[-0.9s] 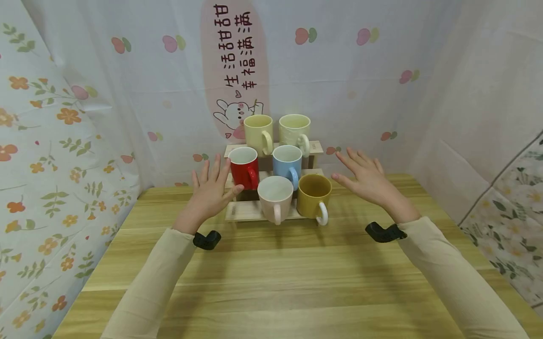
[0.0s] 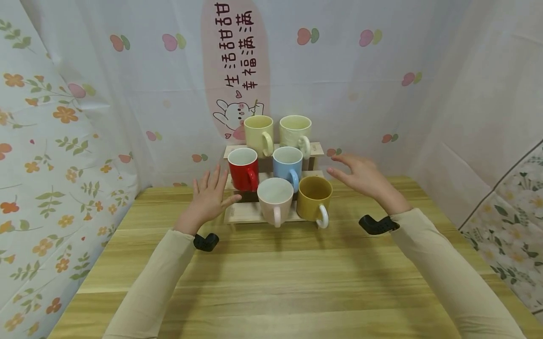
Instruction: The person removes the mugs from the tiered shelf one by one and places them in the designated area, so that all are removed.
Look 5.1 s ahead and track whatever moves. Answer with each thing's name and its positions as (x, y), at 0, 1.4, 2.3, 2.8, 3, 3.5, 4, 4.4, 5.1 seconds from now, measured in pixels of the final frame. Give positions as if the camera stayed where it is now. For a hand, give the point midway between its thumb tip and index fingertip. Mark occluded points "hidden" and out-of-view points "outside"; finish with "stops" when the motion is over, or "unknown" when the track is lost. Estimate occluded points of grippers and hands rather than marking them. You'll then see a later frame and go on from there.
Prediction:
pale green mug: (295, 133) (295, 133) (295, 133) (295, 133) (295, 133) (295, 133) (295, 133) (301, 131) (336, 128)
left hand: (235, 183) (238, 193) (238, 196) stops
right hand: (334, 163) (326, 154) (322, 146) (317, 143) (313, 142) (309, 145) (309, 145) (317, 140) (353, 139)

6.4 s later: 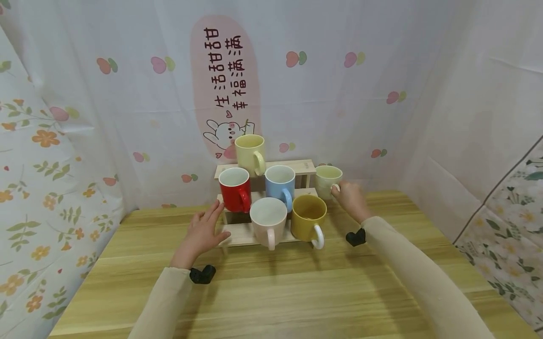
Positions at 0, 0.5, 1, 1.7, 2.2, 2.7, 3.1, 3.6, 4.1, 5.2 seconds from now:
pale green mug: (327, 182) (323, 188) (320, 189) stops
right hand: (341, 192) (335, 200) (332, 203) (329, 206) (327, 209) (331, 203) (336, 198) (337, 186) (329, 174) (294, 158)

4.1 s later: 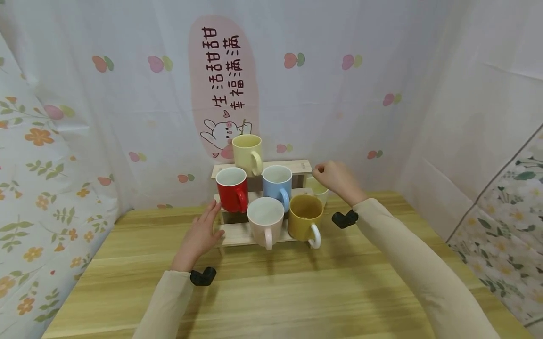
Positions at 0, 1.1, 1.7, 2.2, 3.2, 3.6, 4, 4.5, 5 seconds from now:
pale yellow mug: (247, 153) (247, 153) (247, 153) (247, 154) (246, 155) (252, 145) (274, 138) (306, 138) (329, 146)
right hand: (325, 174) (292, 158) (269, 156) (260, 158) (257, 158) (264, 148) (286, 140) (319, 141) (343, 149)

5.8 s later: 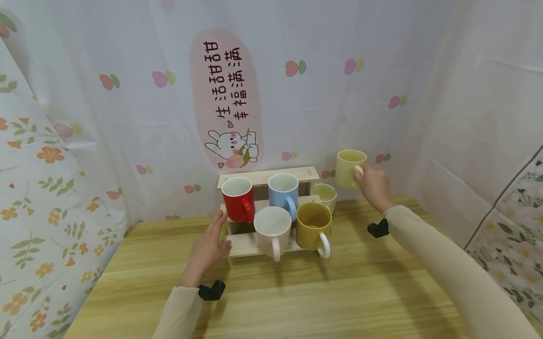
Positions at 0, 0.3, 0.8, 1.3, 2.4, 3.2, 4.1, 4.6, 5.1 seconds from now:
pale yellow mug: (350, 169) (353, 174) (350, 186) (348, 193) (350, 197) stops
right hand: (364, 175) (367, 180) (363, 192) (361, 198) (359, 205) (368, 200) (354, 191) (342, 192) (332, 191)

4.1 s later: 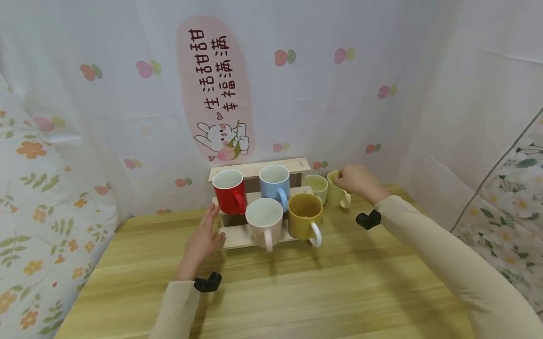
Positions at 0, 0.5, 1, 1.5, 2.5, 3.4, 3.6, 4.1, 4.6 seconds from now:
light blue mug: (275, 184) (275, 184) (275, 184) (275, 184) (273, 184) (274, 177) (279, 173) (303, 164) (321, 169)
right hand: (345, 183) (333, 184) (322, 183) (303, 190) (284, 197) (286, 189) (292, 184) (316, 178) (333, 181)

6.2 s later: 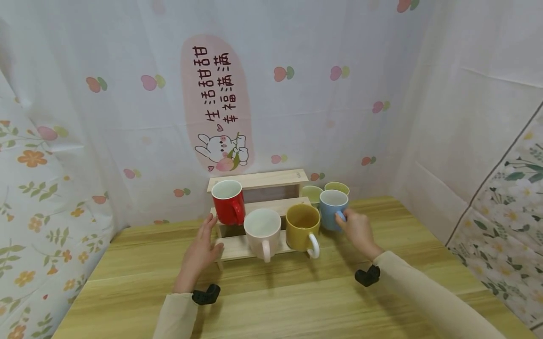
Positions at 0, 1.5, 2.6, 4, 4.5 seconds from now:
right hand: (345, 221) (340, 230) (342, 213) (280, 198) (256, 204)

